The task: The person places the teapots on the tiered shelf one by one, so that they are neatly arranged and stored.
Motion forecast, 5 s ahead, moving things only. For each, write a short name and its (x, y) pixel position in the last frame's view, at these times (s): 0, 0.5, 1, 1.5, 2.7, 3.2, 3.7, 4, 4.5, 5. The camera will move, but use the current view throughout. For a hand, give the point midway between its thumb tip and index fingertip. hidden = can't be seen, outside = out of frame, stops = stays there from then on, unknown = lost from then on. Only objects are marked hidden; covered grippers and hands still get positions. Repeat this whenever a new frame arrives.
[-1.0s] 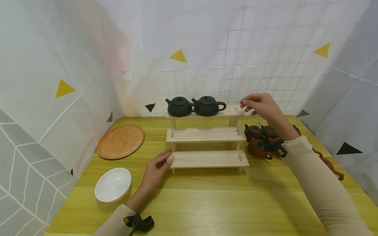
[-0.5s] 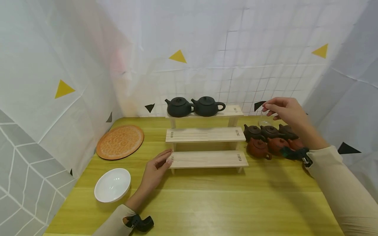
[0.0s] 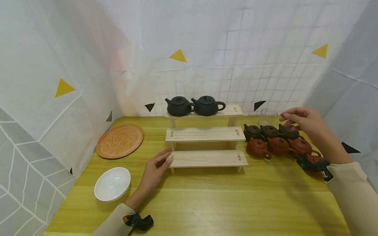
right hand: (286, 115) (298, 127) (311, 136) (321, 148) unknown

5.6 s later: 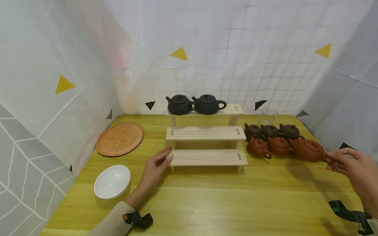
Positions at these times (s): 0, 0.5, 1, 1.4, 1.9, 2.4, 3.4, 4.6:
red clay teapot: (308, 150) (298, 142) (288, 130) (278, 123) (268, 116) (261, 110) (248, 104) (235, 103)
right hand: (330, 153) (318, 143) (308, 131) (299, 123) (288, 115) (281, 108) (266, 101) (251, 100)

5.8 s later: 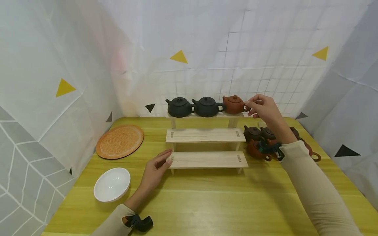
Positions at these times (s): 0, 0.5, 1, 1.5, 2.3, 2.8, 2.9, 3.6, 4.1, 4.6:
right hand: (250, 103) (250, 104) (250, 103) (251, 104) (250, 103) (251, 103) (253, 103) (274, 115) (281, 128) (279, 138)

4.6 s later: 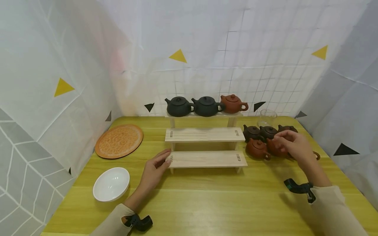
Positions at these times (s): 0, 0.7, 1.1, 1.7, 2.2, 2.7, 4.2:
right hand: (279, 137) (274, 148) (273, 150) (271, 151) (270, 152) (271, 152) (273, 151)

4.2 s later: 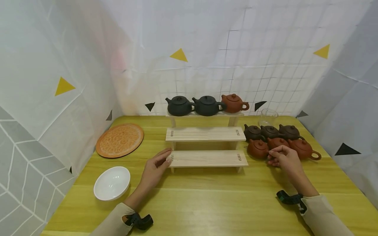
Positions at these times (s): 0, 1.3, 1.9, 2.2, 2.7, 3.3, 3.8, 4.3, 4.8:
red clay teapot: (258, 149) (259, 149) (263, 143) (264, 142) (264, 136) (256, 132) (245, 130) (235, 127) (225, 126)
right hand: (274, 151) (275, 150) (280, 145) (282, 143) (282, 137) (276, 131) (265, 128) (254, 125) (244, 123)

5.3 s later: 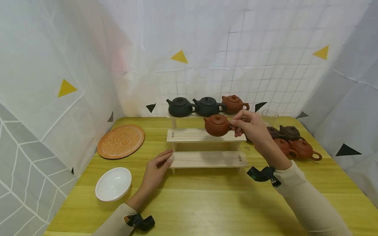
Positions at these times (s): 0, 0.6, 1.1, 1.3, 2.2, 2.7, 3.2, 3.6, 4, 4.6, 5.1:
red clay teapot: (217, 125) (208, 126) (202, 127) (199, 127) (187, 128) (184, 130) (182, 131) stops
right hand: (235, 122) (226, 122) (219, 123) (216, 123) (203, 126) (199, 127) (197, 128) (194, 129) (193, 129) (204, 126) (217, 127)

